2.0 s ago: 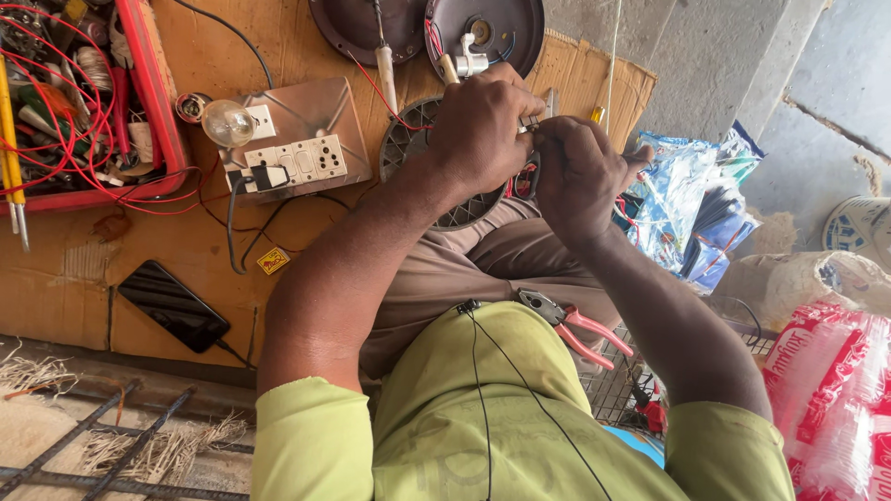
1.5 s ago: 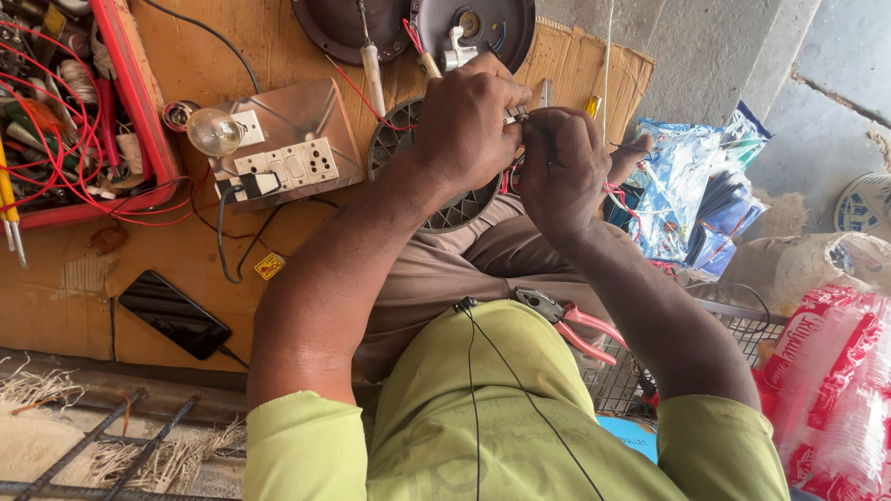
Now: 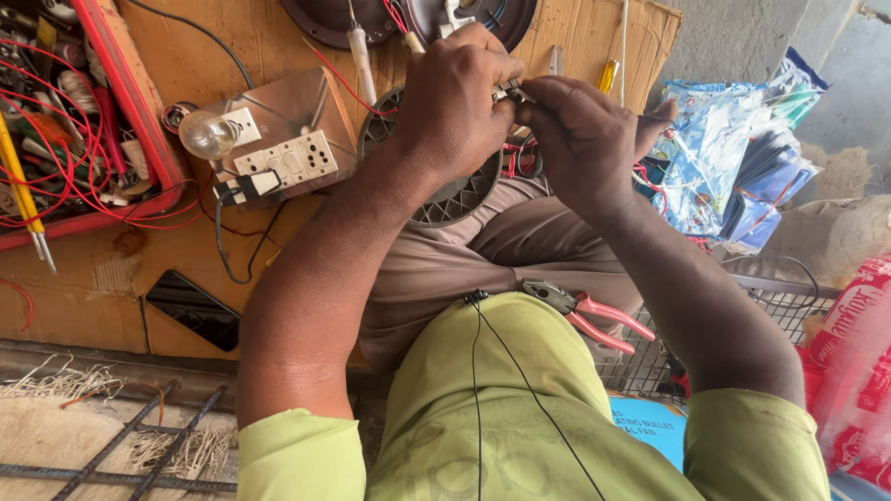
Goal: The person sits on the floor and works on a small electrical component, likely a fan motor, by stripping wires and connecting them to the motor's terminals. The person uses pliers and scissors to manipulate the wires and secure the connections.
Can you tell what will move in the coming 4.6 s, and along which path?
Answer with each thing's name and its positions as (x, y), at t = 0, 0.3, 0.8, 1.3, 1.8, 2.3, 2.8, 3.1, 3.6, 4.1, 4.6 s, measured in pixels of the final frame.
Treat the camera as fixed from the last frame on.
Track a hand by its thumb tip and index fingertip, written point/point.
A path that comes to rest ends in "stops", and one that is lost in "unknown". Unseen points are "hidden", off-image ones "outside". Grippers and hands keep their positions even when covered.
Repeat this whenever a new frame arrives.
fan motor stator with copper windings and shaft: (504, 93) (504, 92) (504, 90) (503, 95) (488, 121) (487, 140) (484, 145) (480, 148) (471, 151) (466, 160) (473, 153)
small pale insulation strip: hidden hidden hidden hidden (537, 142) (536, 140) (519, 141) (513, 144) (501, 152) (496, 158) (496, 149)
left hand: (506, 103)/(518, 69) (509, 100)/(518, 67) (508, 98)/(519, 67) (510, 98)/(525, 69) (497, 132)/(507, 90) (491, 160)/(495, 121) (488, 167)/(492, 126) (485, 166)/(491, 125) (481, 169)/(489, 130) (481, 175)/(489, 136) (489, 161)/(497, 123)
right hand: (527, 109)/(530, 90) (533, 99)/(532, 93) (531, 94)/(529, 90) (536, 104)/(536, 97) (571, 134)/(562, 119) (541, 152)/(543, 134) (531, 154)/(528, 140) (519, 155)/(522, 141) (515, 158)/(516, 152) stops

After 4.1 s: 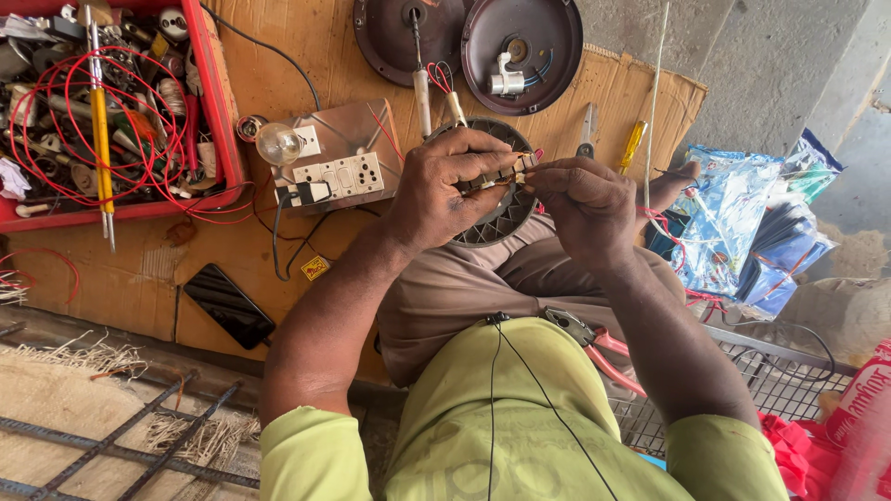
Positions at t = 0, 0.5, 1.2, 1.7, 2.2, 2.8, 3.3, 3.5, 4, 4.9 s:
fan motor stator with copper windings and shaft: (494, 175) (500, 171) (546, 163) (552, 164) (557, 163) (561, 166) (555, 156) (557, 153) (559, 150) (549, 136)
left hand: (505, 190)/(516, 156) (513, 179)/(524, 147) (546, 172)/(560, 142) (552, 169)/(563, 148) (557, 170)/(559, 157) (554, 166)/(556, 156) (553, 162)/(566, 140) (556, 161)/(568, 137) (551, 149)/(560, 142) (549, 142)/(564, 119)
right hand: (534, 181)/(533, 180) (539, 183)/(532, 174) (574, 175)/(565, 165) (575, 174)/(568, 165) (576, 174)/(571, 169) (577, 168)/(570, 164) (577, 170)/(568, 164) (577, 165)/(568, 161) (573, 154)/(565, 148) (576, 139)/(573, 137)

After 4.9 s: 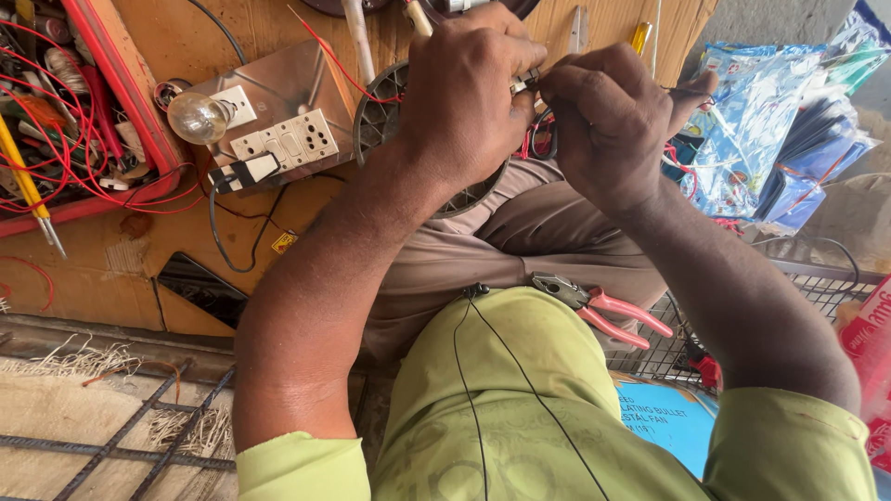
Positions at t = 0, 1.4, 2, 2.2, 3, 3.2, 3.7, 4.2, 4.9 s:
fan motor stator with copper windings and shaft: (522, 84) (524, 69) (527, 75) (529, 76) (525, 78) (524, 82) (496, 135) (475, 157) (458, 165)
small pale insulation strip: hidden hidden hidden hidden hidden hidden (573, 120) (543, 141) hidden
left hand: (522, 90)/(539, 58) (532, 83)/(536, 57) (539, 85)/(541, 62) (531, 86)/(541, 64) (542, 90)/(546, 58) (537, 90)/(538, 64) (507, 141)/(529, 103) (494, 186)/(494, 148) (465, 183)/(474, 170)
right hand: (556, 85)/(550, 86) (564, 74)/(558, 75) (573, 73)/(560, 73) (576, 71)/(563, 75) (568, 75)/(565, 81) (571, 85)/(564, 88) (598, 128)/(589, 118) (566, 146)/(557, 139) (501, 184)/(494, 166)

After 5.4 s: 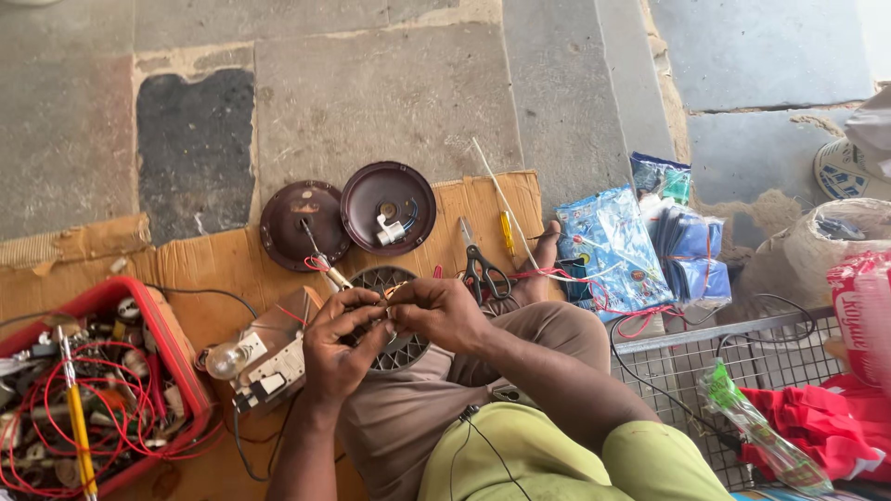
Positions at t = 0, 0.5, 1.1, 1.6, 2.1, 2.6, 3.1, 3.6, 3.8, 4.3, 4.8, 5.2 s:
fan motor stator with copper windings and shaft: (368, 320) (365, 319) (362, 323) (366, 323) (364, 322) (367, 322) (370, 318) (364, 325) (366, 325) (362, 320) (385, 297) (383, 300)
small pale insulation strip: hidden hidden (368, 310) (367, 305) (366, 300) hidden hidden hidden hidden (372, 309) (424, 276) (419, 285)
left hand: (387, 323)/(382, 308) (377, 324)/(376, 311) (358, 315)/(363, 312) (371, 319)/(367, 302) (364, 312)/(362, 295) (364, 309)/(364, 296) (366, 313)/(365, 296) (359, 312)/(360, 299) (364, 312)/(364, 301) (363, 317)/(360, 303) (391, 310)/(375, 286) (402, 316)/(382, 293)
right hand: (396, 310)/(386, 305) (387, 311)/(375, 304) (379, 313)/(369, 306) (376, 305)/(376, 306) (376, 301)/(372, 302) (376, 307)/(370, 301) (379, 304)/(381, 296) (376, 321)/(375, 304) (376, 317)/(373, 306) (381, 319)/(376, 304) (433, 282)/(428, 272) (428, 291)/(425, 282)

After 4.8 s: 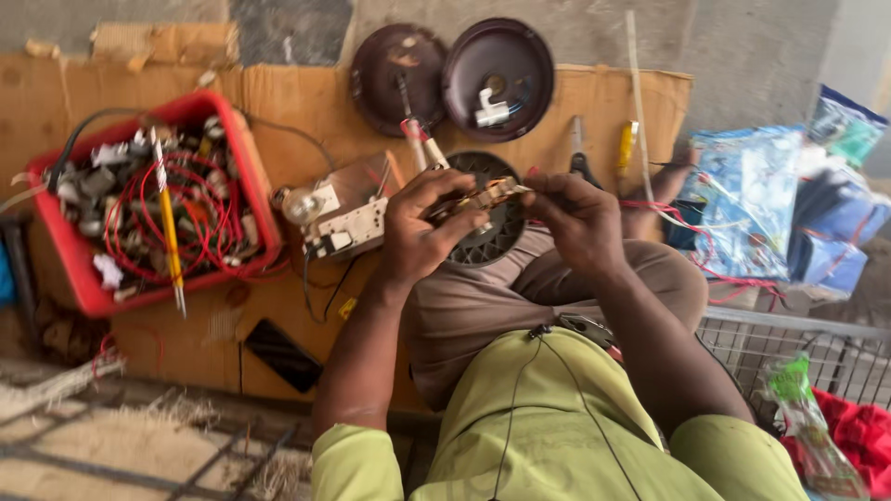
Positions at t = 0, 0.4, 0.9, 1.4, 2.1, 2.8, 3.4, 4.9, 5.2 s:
fan motor stator with copper windings and shaft: (477, 200) (476, 204) (476, 208) (476, 207) (471, 209) (481, 204) (506, 185) (503, 163) (504, 161)
small pale insulation strip: (523, 189) (517, 199) (509, 203) (503, 204) (510, 204) (506, 195) hidden hidden hidden
left hand: (480, 217)/(470, 184) (492, 228)/(478, 195) (495, 229)/(481, 196) (491, 216)/(481, 197) (490, 218)/(475, 201) (504, 209)/(492, 185) (517, 195)/(517, 167) (520, 171)/(514, 147) (519, 169)/(515, 144)
right hand: (532, 200)/(529, 185) (524, 208)/(525, 197) (518, 213)/(518, 203) (519, 211)/(514, 205) (528, 211)/(519, 206) (526, 201)/(519, 202) (545, 190)/(528, 187) (535, 169)/(527, 162) (540, 170)/(526, 166)

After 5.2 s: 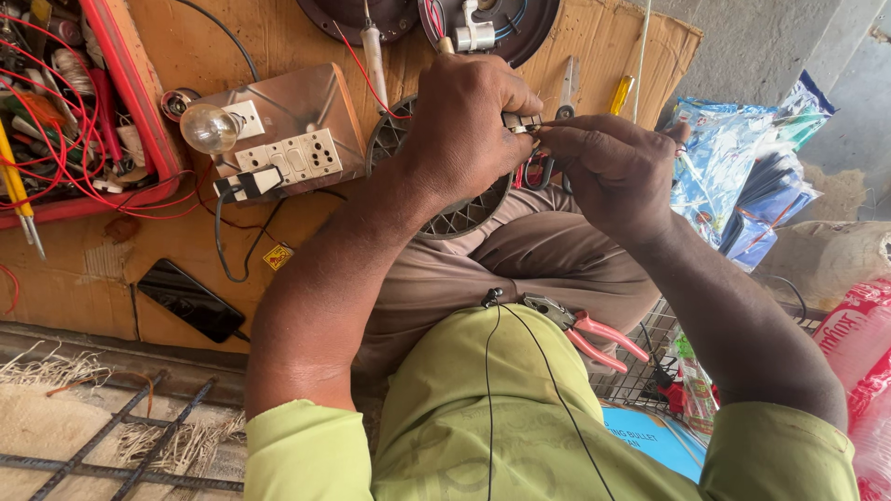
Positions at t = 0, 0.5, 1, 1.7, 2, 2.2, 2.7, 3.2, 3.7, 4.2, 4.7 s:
fan motor stator with copper windings and shaft: (518, 124) (516, 123) (503, 128) (499, 179) (506, 183) (512, 186) (518, 179) (519, 170) (520, 170) (511, 171) (492, 182)
left hand: (534, 139)/(538, 104) (536, 135)/(539, 103) (518, 142)/(523, 115) (522, 212)/(514, 152) (528, 211)/(520, 161) (527, 214)/(526, 166) (531, 208)/(529, 169) (533, 197)/(527, 166) (530, 187)/(525, 165) (522, 190)/(531, 154) (474, 199)/(484, 161)
right hand: (561, 144)/(547, 139) (559, 148)/(546, 134) (542, 158)/(540, 140) (524, 198)/(527, 165) (520, 209)/(528, 175) (521, 216)/(531, 185) (524, 210)/(533, 189) (521, 204)/(535, 190) (519, 197)/(538, 184) (520, 191)/(527, 174) (507, 216)/(524, 198)

